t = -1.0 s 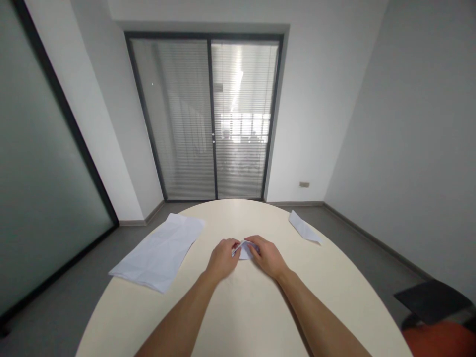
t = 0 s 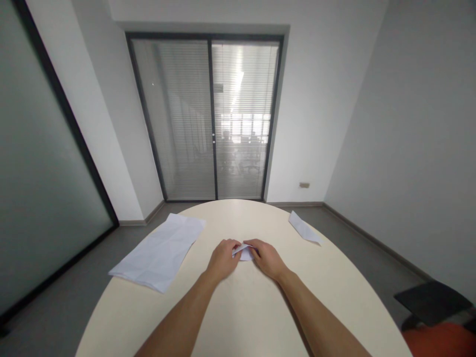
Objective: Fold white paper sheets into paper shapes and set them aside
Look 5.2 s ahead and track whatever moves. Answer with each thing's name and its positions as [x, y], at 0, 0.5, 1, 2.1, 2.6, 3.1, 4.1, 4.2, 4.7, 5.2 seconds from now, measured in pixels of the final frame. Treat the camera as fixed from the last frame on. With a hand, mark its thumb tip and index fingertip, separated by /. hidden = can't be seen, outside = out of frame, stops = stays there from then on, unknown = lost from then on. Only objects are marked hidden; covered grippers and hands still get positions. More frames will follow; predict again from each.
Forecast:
left hand: [238, 251]/[242, 247] [242, 249]/[242, 247] [243, 247]/[243, 248] [238, 243]/[241, 251] [239, 242]/[240, 234] [238, 247]/[240, 234] [238, 242]/[241, 243] stops
right hand: [252, 249]/[243, 243] [251, 247]/[244, 244] [249, 247]/[244, 246] [248, 244]/[244, 242] [242, 259]/[236, 240] [247, 251]/[240, 237] [250, 247]/[240, 240] stops

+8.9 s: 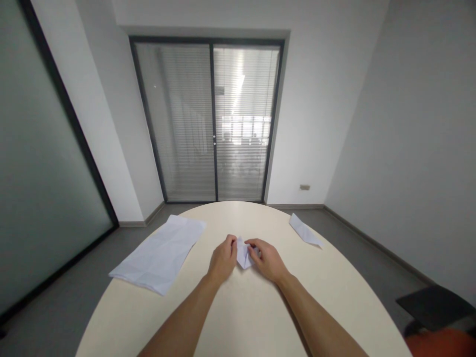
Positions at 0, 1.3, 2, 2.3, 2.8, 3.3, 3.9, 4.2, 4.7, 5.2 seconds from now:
left hand: [235, 242]/[238, 243] [240, 248]/[242, 247] [238, 245]/[240, 245] [237, 243]/[238, 243] [236, 242]/[238, 242] [238, 244]/[240, 245] [241, 248]/[242, 253] [242, 248]/[242, 253] [242, 249]/[241, 254] [235, 240]/[238, 244]

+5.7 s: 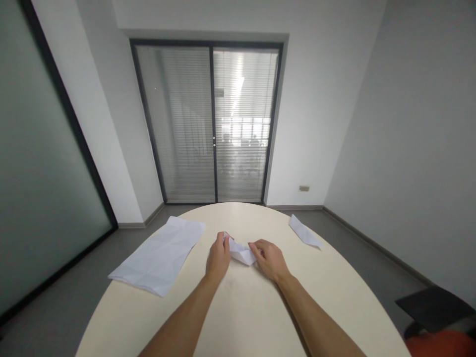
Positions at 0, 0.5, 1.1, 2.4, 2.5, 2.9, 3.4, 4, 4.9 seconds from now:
left hand: [227, 237]/[230, 240] [229, 239]/[230, 239] [237, 245]/[232, 235] [239, 258]/[241, 245] [238, 257]/[239, 244] [236, 255]/[232, 242] [232, 254]/[231, 242] [236, 255]/[232, 242] [236, 255]/[232, 243]
right hand: [251, 245]/[248, 250] [243, 259]/[241, 245] [248, 249]/[246, 244] [243, 261]/[240, 245] stops

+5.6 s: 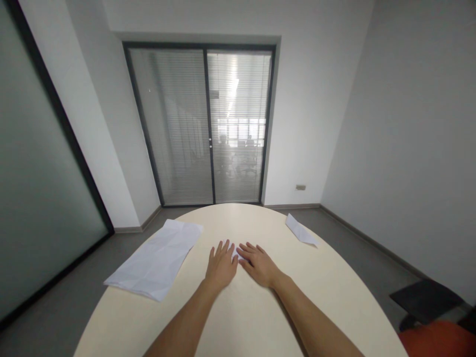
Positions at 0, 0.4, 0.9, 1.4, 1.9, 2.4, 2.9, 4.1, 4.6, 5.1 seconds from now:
folded white paper boat: [237, 254] [236, 252] [237, 251] [238, 249] [239, 248] [255, 242] [272, 234] [289, 232] stops
right hand: [241, 261]/[236, 249] [242, 258]/[236, 250] [243, 253]/[236, 251] [246, 255]/[244, 245] [245, 256]/[245, 244] [255, 252]/[257, 243] [284, 246]/[277, 240] [292, 243]/[298, 235] [292, 243]/[298, 235] [293, 242]/[294, 232]

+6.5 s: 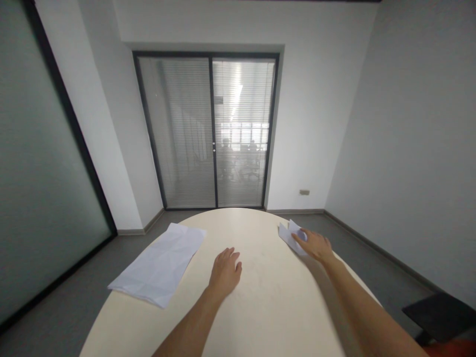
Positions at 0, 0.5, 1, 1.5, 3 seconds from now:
creased white paper sheet: [160, 264] [160, 264] [158, 264] [159, 264] [229, 287]
left hand: [238, 263]/[239, 254] [238, 264]/[239, 254] [214, 255]/[208, 243] [193, 250]/[192, 252] [243, 259]/[242, 260]
right hand: [292, 234]/[301, 230] [309, 237]/[304, 233] [285, 231]/[285, 226] [270, 254]/[267, 253] [283, 238]/[270, 241]

